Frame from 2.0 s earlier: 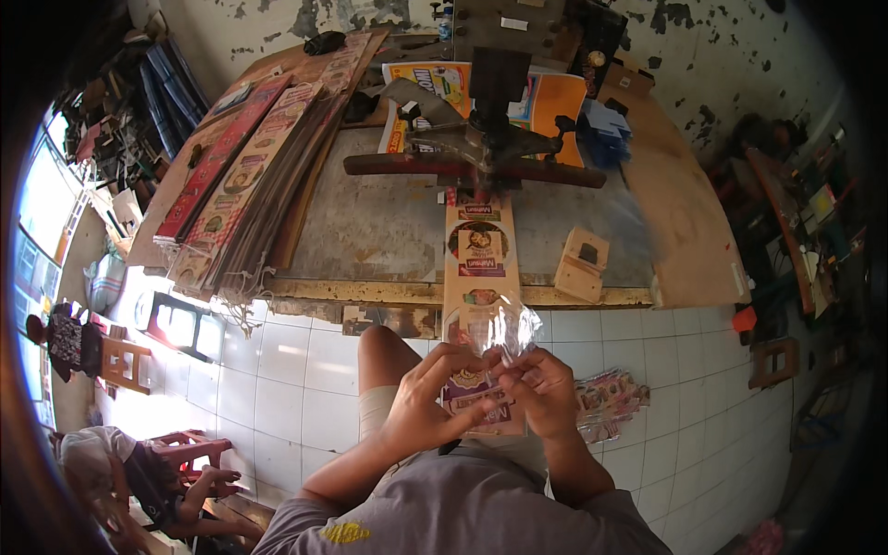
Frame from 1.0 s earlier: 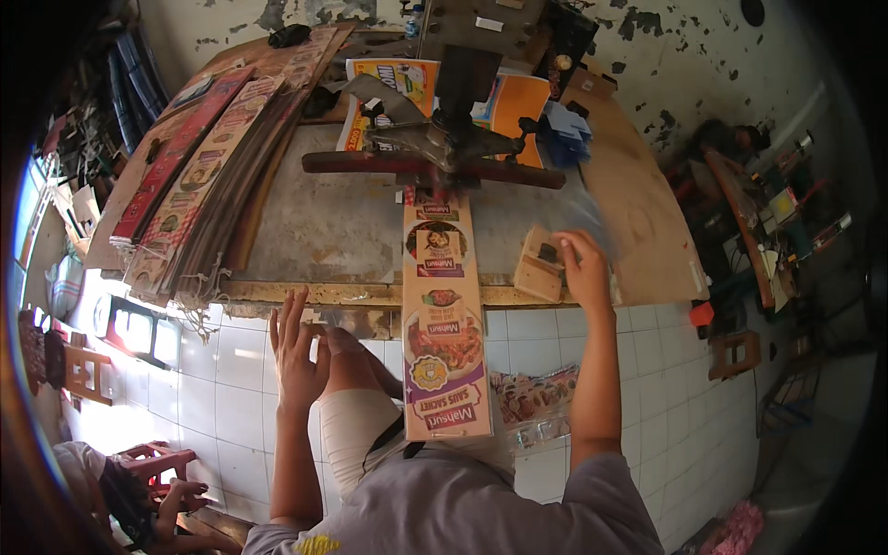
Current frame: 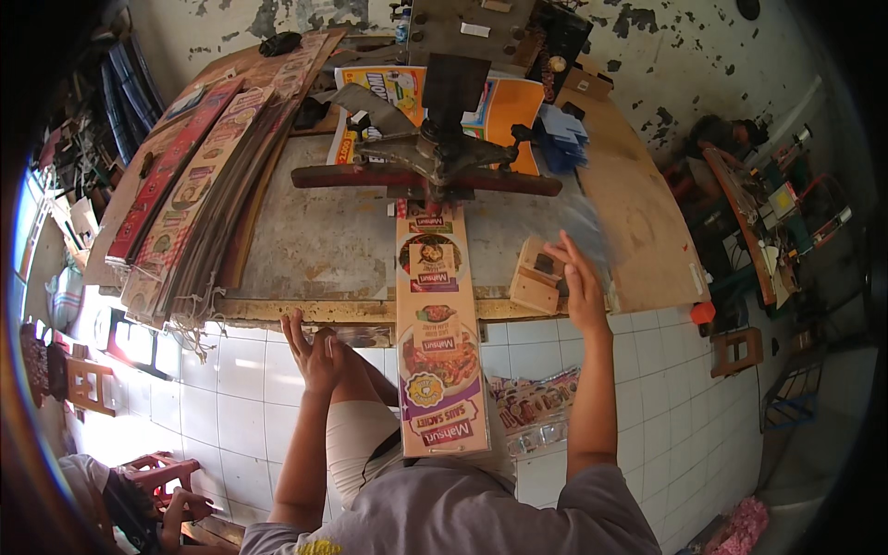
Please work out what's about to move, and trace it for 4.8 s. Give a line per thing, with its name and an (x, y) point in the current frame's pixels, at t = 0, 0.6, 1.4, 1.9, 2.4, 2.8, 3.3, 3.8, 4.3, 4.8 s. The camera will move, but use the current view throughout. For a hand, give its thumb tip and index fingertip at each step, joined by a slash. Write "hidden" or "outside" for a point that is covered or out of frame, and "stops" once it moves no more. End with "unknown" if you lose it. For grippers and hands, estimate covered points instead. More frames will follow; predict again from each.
right hand: (570, 263)/(563, 232) (568, 255)/(564, 223) (559, 259)/(552, 230) (554, 264)/(548, 233) (586, 266)/(586, 240) (564, 277)/(574, 249) (563, 279)/(575, 248) (576, 275)/(581, 243) (552, 277)/(551, 237) (549, 273)/(546, 234)

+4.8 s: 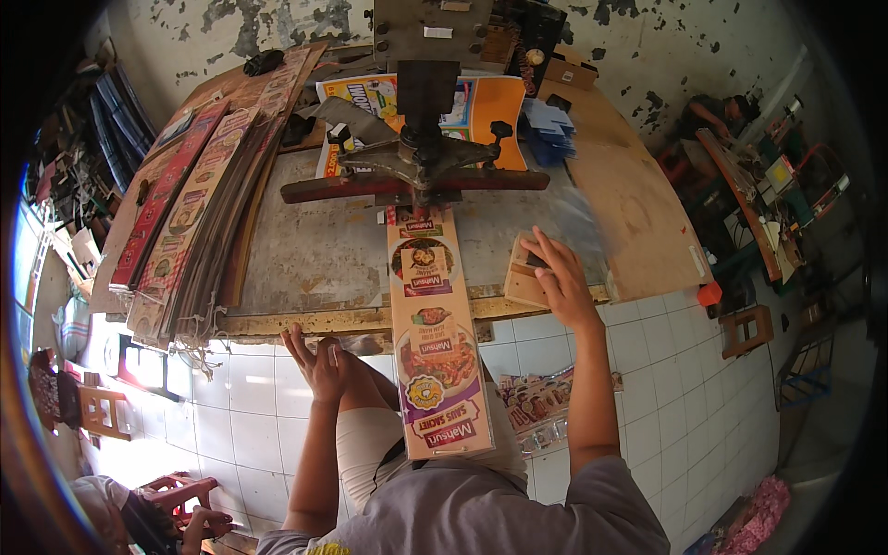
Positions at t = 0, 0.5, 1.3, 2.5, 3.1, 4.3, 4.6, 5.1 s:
small wooden block with dark patch: (529, 271) (529, 271) (531, 268) (474, 293) (426, 229) stops
left hand: (334, 346)/(328, 339) (333, 346)/(328, 341) (376, 360)/(374, 355) (386, 338)/(393, 320) (388, 333)/(399, 308) (387, 337)/(391, 329) stops
right hand: (542, 268)/(536, 229) (541, 269)/(536, 231) (521, 312)/(527, 284) (477, 345)/(473, 316) (431, 263)/(420, 242) (431, 256)/(428, 238) (431, 257)/(429, 237) (463, 239)/(458, 226)

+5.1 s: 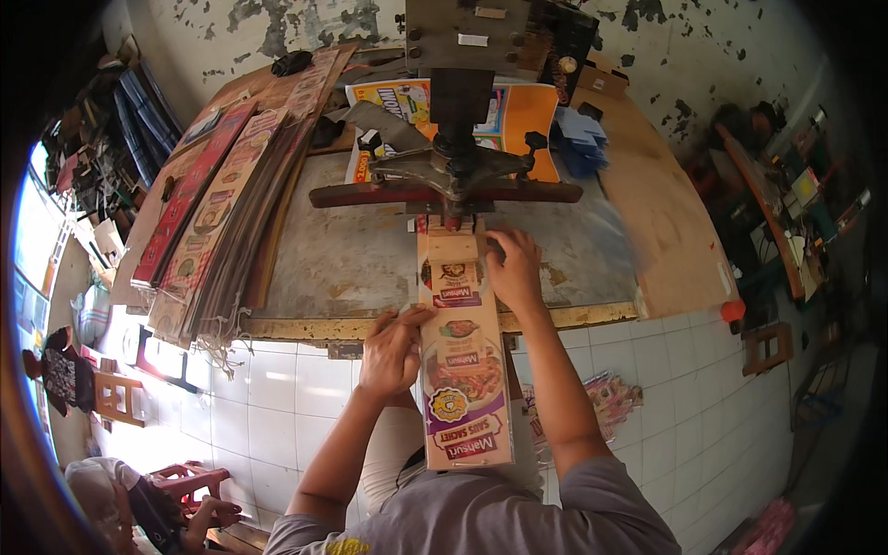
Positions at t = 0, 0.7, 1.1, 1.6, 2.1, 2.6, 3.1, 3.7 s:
small wooden block with dark patch: (454, 241) (454, 241) (454, 241) (510, 288) (621, 256) stops
left hand: (409, 347)/(416, 334) (409, 346)/(414, 338) (410, 353)/(415, 339) (333, 358)/(332, 359) (343, 355)/(341, 353) stops
right hand: (494, 250)/(489, 237) (488, 249)/(485, 235) (461, 267)/(472, 253) (517, 332)/(530, 314) (611, 316)/(617, 313) (453, 325)/(461, 320) (455, 338)/(463, 333) (456, 337)/(464, 333)

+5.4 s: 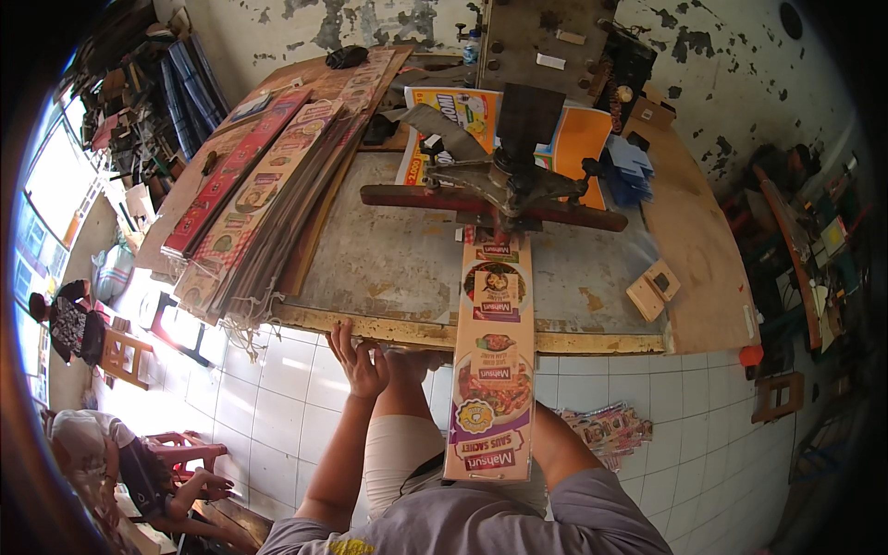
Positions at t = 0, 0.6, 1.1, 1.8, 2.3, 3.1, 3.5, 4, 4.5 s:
right hand: (478, 355)/(484, 353) (475, 356)/(480, 353) (500, 357)/(504, 353) (579, 357)/(606, 336) stops

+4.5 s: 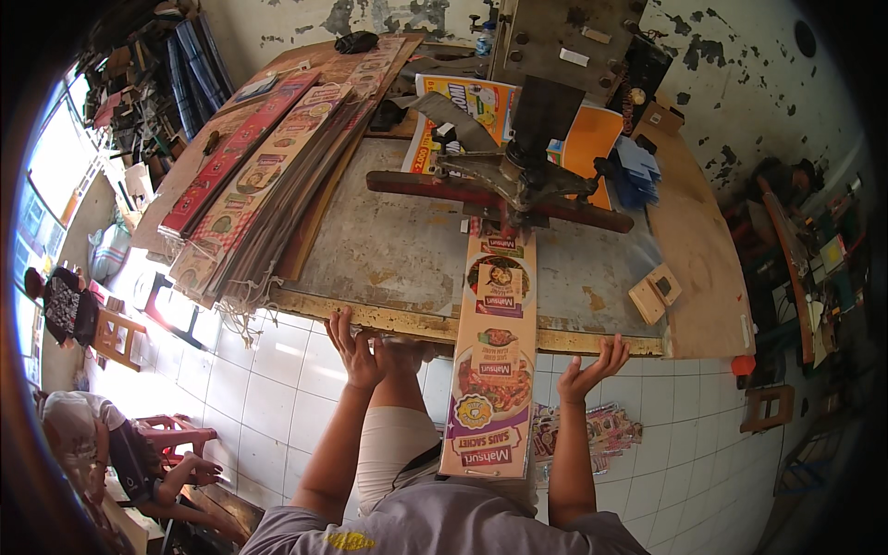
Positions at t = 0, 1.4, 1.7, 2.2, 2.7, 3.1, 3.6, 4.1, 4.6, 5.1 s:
long printed Mahsuri display strip: (498, 337) (498, 337) (496, 338) (499, 311) (497, 292) (497, 296) (496, 296) (496, 309) (501, 327) (501, 327)
right hand: (579, 358)/(604, 339) (553, 360)/(566, 331) (504, 366)/(518, 325) (494, 334)/(514, 291) (495, 314)/(512, 272) (509, 321)/(518, 287) (504, 315)/(516, 280) stops

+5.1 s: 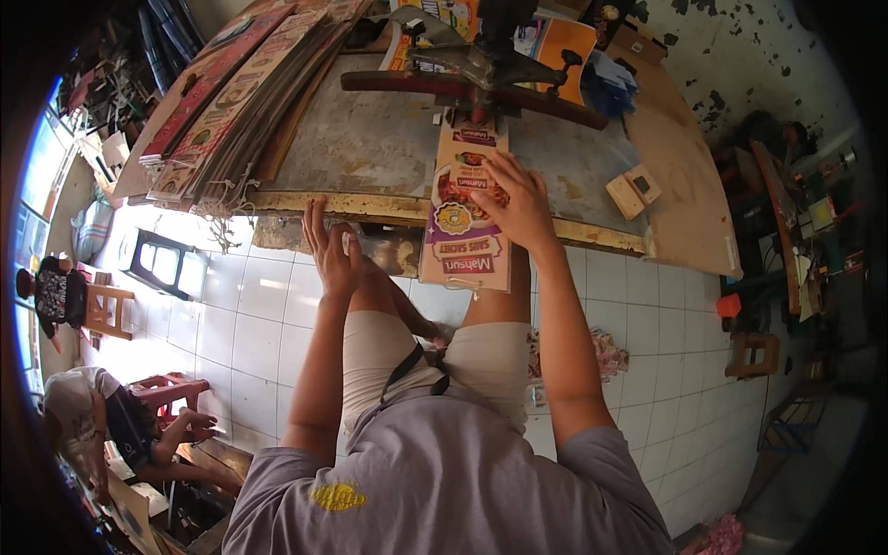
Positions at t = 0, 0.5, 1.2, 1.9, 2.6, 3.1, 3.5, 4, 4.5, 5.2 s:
small wooden block with dark patch: (634, 191) (634, 191) (634, 191) (634, 191) (634, 191) (637, 205) (611, 209) (478, 189) (475, 186) (475, 163)
clear plastic film: (365, 244) (366, 246) (364, 248) (362, 251) (363, 254) (368, 264) hidden hidden hidden hidden
left hand: (349, 233)/(348, 230) (350, 236)/(348, 232) (346, 242)/(348, 236) (347, 244)/(347, 238) (342, 248)/(342, 244) (348, 254)/(346, 249) stops

